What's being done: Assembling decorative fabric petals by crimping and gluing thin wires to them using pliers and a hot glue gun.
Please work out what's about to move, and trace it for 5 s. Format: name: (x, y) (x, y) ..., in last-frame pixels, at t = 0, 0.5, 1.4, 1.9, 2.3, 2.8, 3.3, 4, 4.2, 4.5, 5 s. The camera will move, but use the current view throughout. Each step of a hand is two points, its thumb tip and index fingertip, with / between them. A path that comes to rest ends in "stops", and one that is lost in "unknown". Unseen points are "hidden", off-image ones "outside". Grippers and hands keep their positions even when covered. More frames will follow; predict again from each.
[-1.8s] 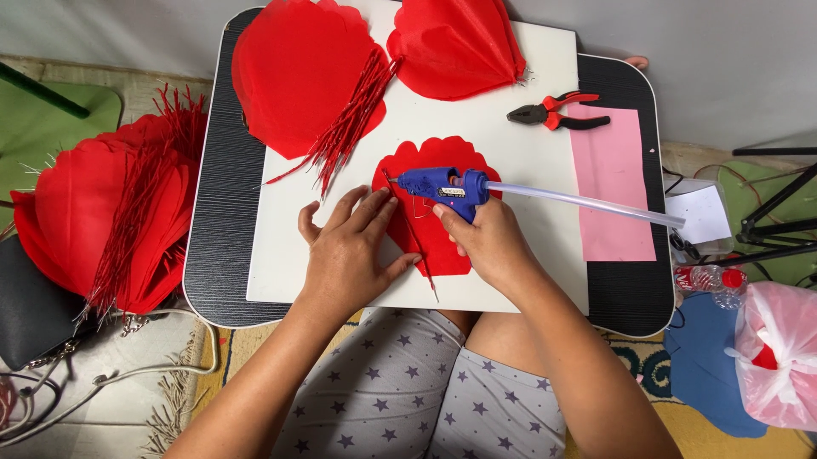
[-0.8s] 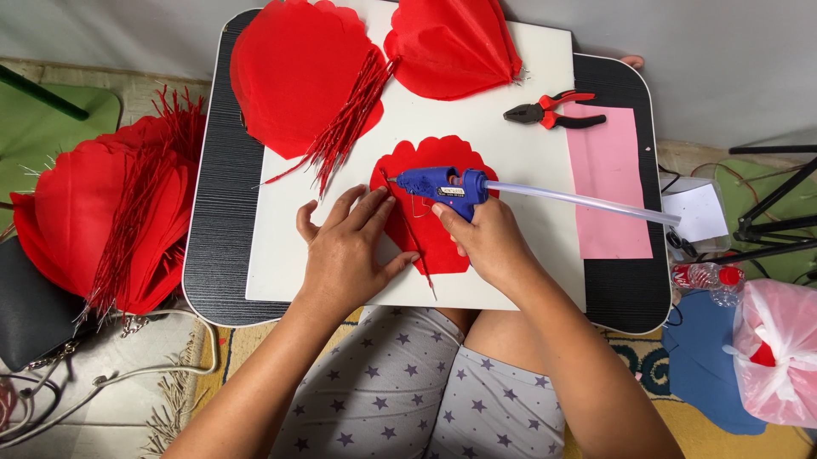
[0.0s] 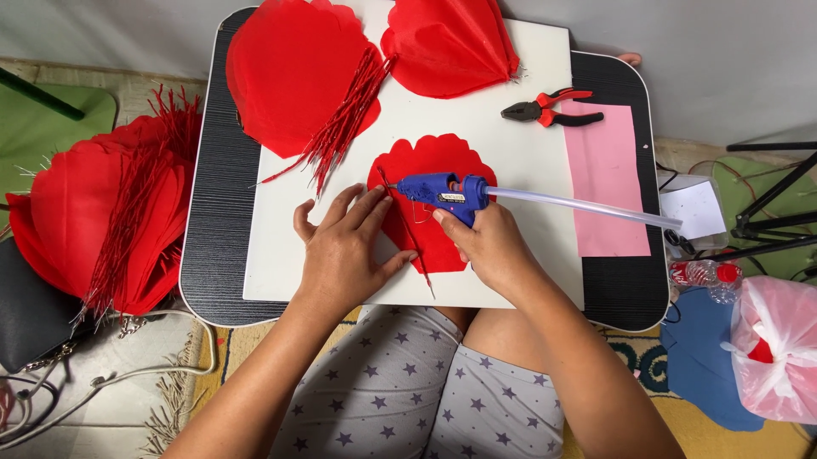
blue hot glue gun: (449, 193) (452, 197) (458, 208) (463, 214) (466, 222) (474, 226) (468, 221) (464, 222) (465, 225) (469, 229) (476, 239)
right hand: (443, 212)/(453, 241) (445, 214)/(457, 247) (451, 227)/(465, 262) (456, 233)/(469, 267) (456, 241)/(471, 274) (468, 248)/(476, 274) (460, 240)/(467, 268) (460, 241)/(469, 273) (460, 245)/(470, 276) (465, 250)/(473, 279) (469, 260)/(482, 291)

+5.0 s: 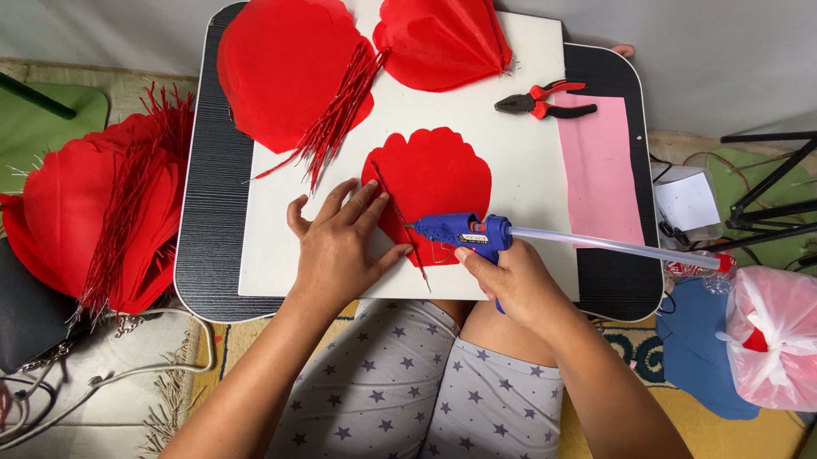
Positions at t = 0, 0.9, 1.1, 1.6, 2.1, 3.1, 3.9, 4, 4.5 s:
blue hot glue gun: (470, 232) (477, 245) (480, 248) (482, 255) (485, 261) (481, 254) (485, 268) (487, 270) (490, 264)
right hand: (463, 253)/(476, 284) (469, 267)/(481, 292) (471, 270)/(480, 291) (475, 279)/(481, 293) (477, 285)/(486, 299) (473, 276)/(479, 295) (478, 290)/(488, 304) (476, 286)/(485, 301) (481, 286)/(488, 310)

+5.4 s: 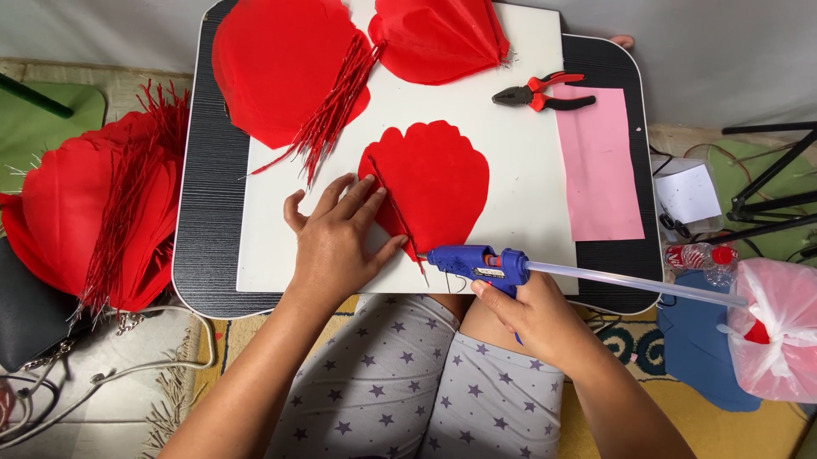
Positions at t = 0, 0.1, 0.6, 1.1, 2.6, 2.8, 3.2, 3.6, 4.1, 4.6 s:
blue hot glue gun: (486, 264) (488, 264) (492, 266) (475, 232) (590, 192) stops
left hand: (400, 237)/(381, 194) (399, 238)/(382, 194) (398, 238)/(381, 194) (398, 238)/(381, 195) (398, 238)/(379, 195) (403, 239)/(378, 193) (369, 221)/(373, 194) (365, 222)/(378, 191) (385, 233)/(377, 196) (386, 233)/(379, 196)
right hand: (479, 288)/(487, 305) (481, 288)/(486, 302) (481, 281)/(488, 294) (467, 258)/(472, 271) (540, 243)/(541, 239) (430, 287)/(440, 288) (422, 284)/(426, 281) (427, 281)/(423, 271) (425, 266)/(412, 244) (427, 259)/(412, 236)

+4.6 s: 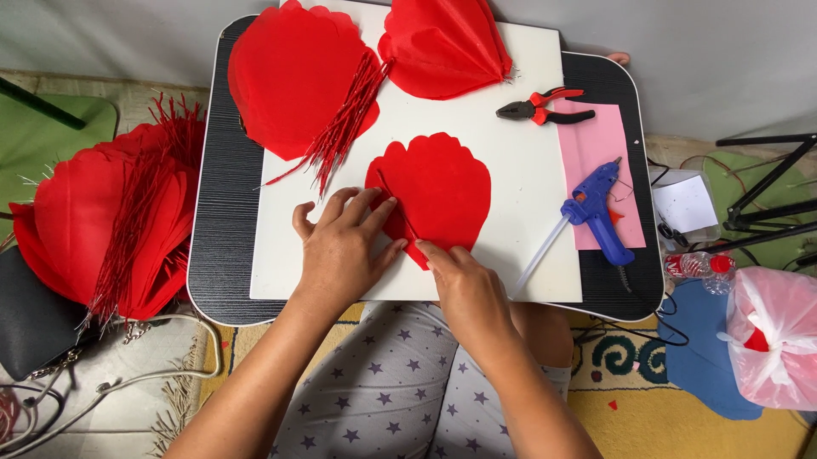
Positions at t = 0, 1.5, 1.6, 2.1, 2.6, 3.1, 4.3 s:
right hand: (436, 267)/(422, 245) (438, 259)/(420, 237) (435, 247)/(416, 219) (412, 200)/(386, 184) (406, 188)/(381, 174) (416, 193)/(387, 181) (452, 273)/(425, 256)

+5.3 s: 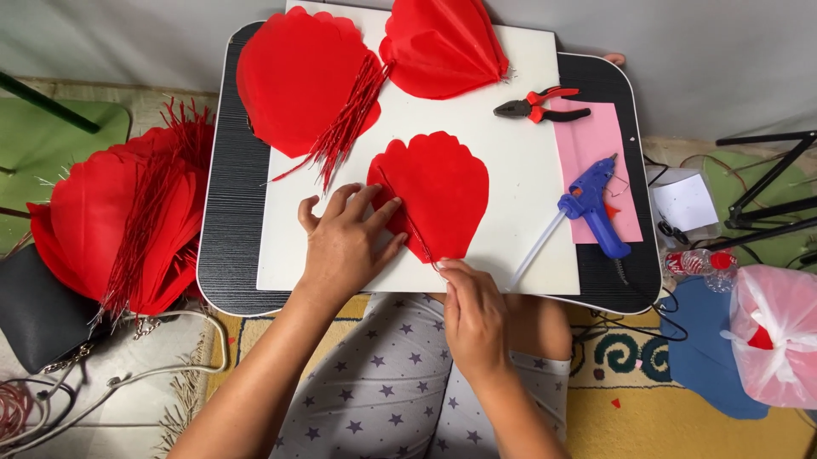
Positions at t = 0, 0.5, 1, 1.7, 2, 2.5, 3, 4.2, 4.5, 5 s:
left hand: (403, 233)/(393, 201) (401, 234)/(391, 199) (383, 209)/(372, 173) (360, 209)/(371, 177) (358, 210)/(372, 178) (372, 212)/(387, 177) (402, 244)/(418, 213) (301, 144)/(301, 134) (317, 146)/(311, 148) (334, 199)/(334, 206)
right hand: (451, 281)/(443, 270) (487, 303)/(518, 312) (434, 228)/(422, 214) (419, 231)/(413, 218) (429, 235)/(426, 211) (492, 279)/(477, 284) (459, 291)/(453, 285) (377, 356)/(398, 361) (374, 355)/(396, 356) (413, 333)/(433, 340)

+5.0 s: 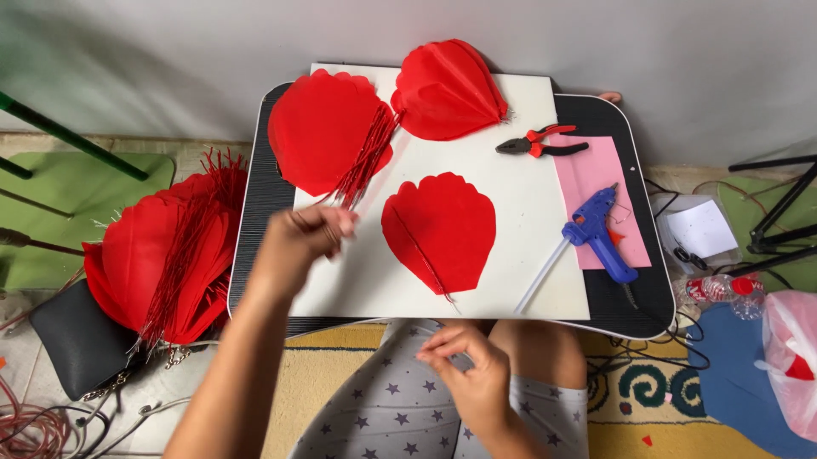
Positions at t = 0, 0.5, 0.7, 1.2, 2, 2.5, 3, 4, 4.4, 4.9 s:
thin red wire: (334, 236) (469, 299) (468, 300) (445, 290) (466, 234) (469, 242) (475, 246) stops
left hand: (347, 231)/(347, 236) (448, 364)/(453, 362) (424, 315)/(433, 301) (444, 240)/(446, 246) (452, 181)/(457, 172) (435, 218)/(454, 195) (438, 214)/(454, 193) (448, 227)/(458, 199) (429, 171)/(448, 161) (367, 115)/(370, 100)
right hand: (420, 353)/(437, 358) (452, 339)/(447, 344) (450, 346)/(445, 362) (443, 348)/(441, 337) (464, 283)/(468, 277) (465, 281)/(470, 276) (538, 281)/(538, 270) (485, 329)/(508, 315) (484, 328)/(498, 328) (500, 323)/(495, 321)

